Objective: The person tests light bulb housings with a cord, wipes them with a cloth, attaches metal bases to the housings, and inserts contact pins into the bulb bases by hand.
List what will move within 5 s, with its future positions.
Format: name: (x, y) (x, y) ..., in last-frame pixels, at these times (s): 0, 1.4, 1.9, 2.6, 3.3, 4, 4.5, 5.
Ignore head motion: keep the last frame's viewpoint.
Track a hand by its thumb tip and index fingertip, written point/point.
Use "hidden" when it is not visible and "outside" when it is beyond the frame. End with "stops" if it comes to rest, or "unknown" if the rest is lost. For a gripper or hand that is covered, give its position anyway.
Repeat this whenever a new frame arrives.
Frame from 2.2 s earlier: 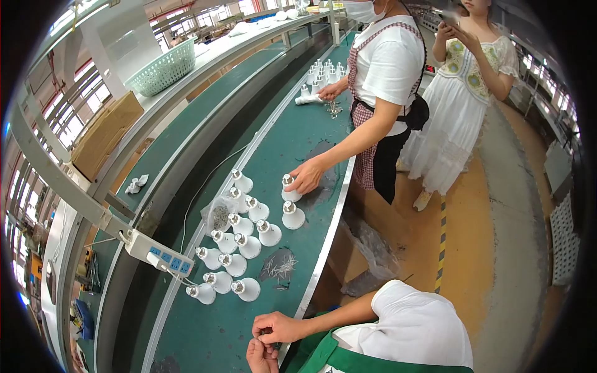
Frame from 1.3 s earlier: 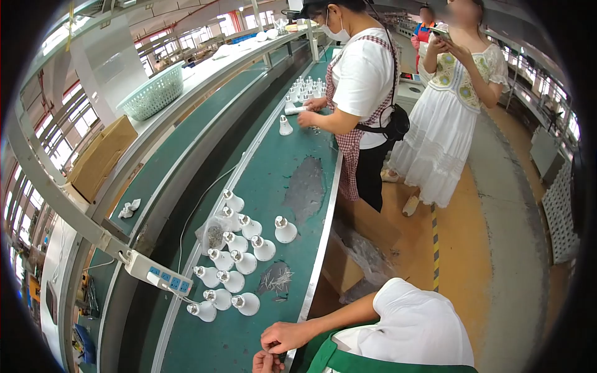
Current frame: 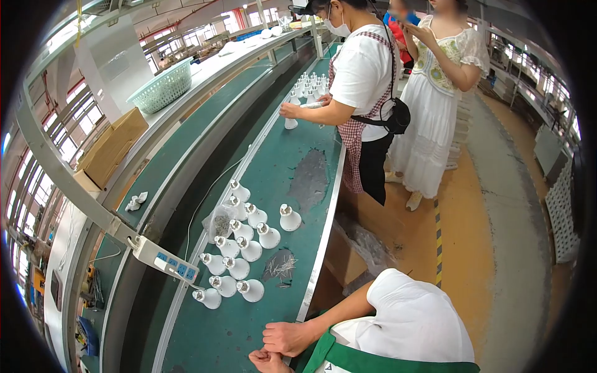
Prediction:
thin metal contact pin: hidden (238, 368) (245, 356) (233, 351) hidden hidden hidden (234, 351)
left hand: (273, 347)/(264, 353) (240, 370)/outside (250, 363)/(228, 357) (228, 357)/(234, 349) (231, 348)/(244, 357) (253, 338)/(260, 351) (245, 342)/(253, 348) (230, 358)/(240, 356)
right hand: (278, 351)/(277, 347) (237, 364)/(233, 361) (249, 352)/(247, 350) (252, 336)/(254, 335) (263, 334)/(263, 332) (270, 335)/(271, 331) (266, 336)/(267, 333) (262, 340)/(263, 337)

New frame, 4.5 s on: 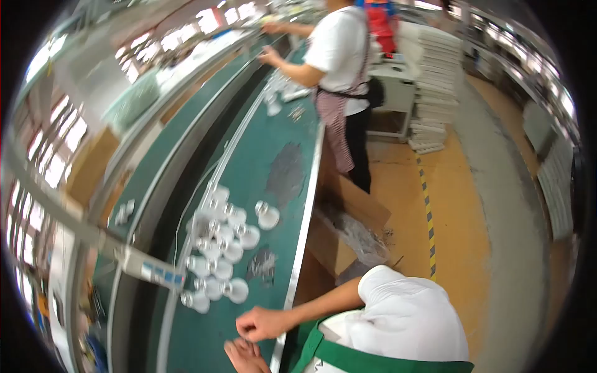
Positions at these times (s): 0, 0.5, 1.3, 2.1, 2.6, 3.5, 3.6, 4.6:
thin metal contact pin: hidden (220, 352) (239, 353) (238, 362) outside (233, 372) (234, 365) (241, 348)
left hand: (229, 343)/(238, 348) (217, 359)/(226, 356) (237, 359)/(238, 352) (236, 363)/(238, 361) outside outside (228, 367)/outside (234, 350)/(248, 347)
right hand: (248, 336)/(249, 333) (245, 341)/(245, 338) (247, 346)/(247, 343) stops

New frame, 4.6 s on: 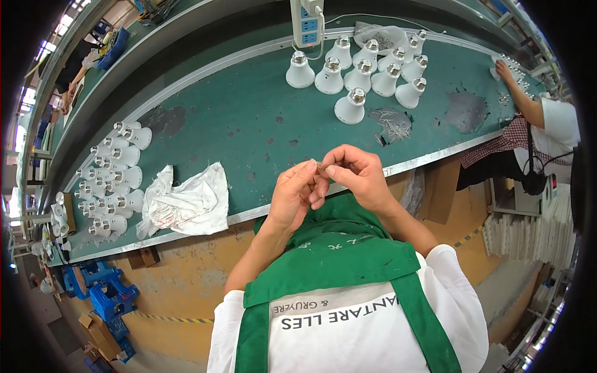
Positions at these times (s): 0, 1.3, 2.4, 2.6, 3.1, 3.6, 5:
left hand: (309, 159)/(325, 173) (323, 162)/(335, 171) unknown

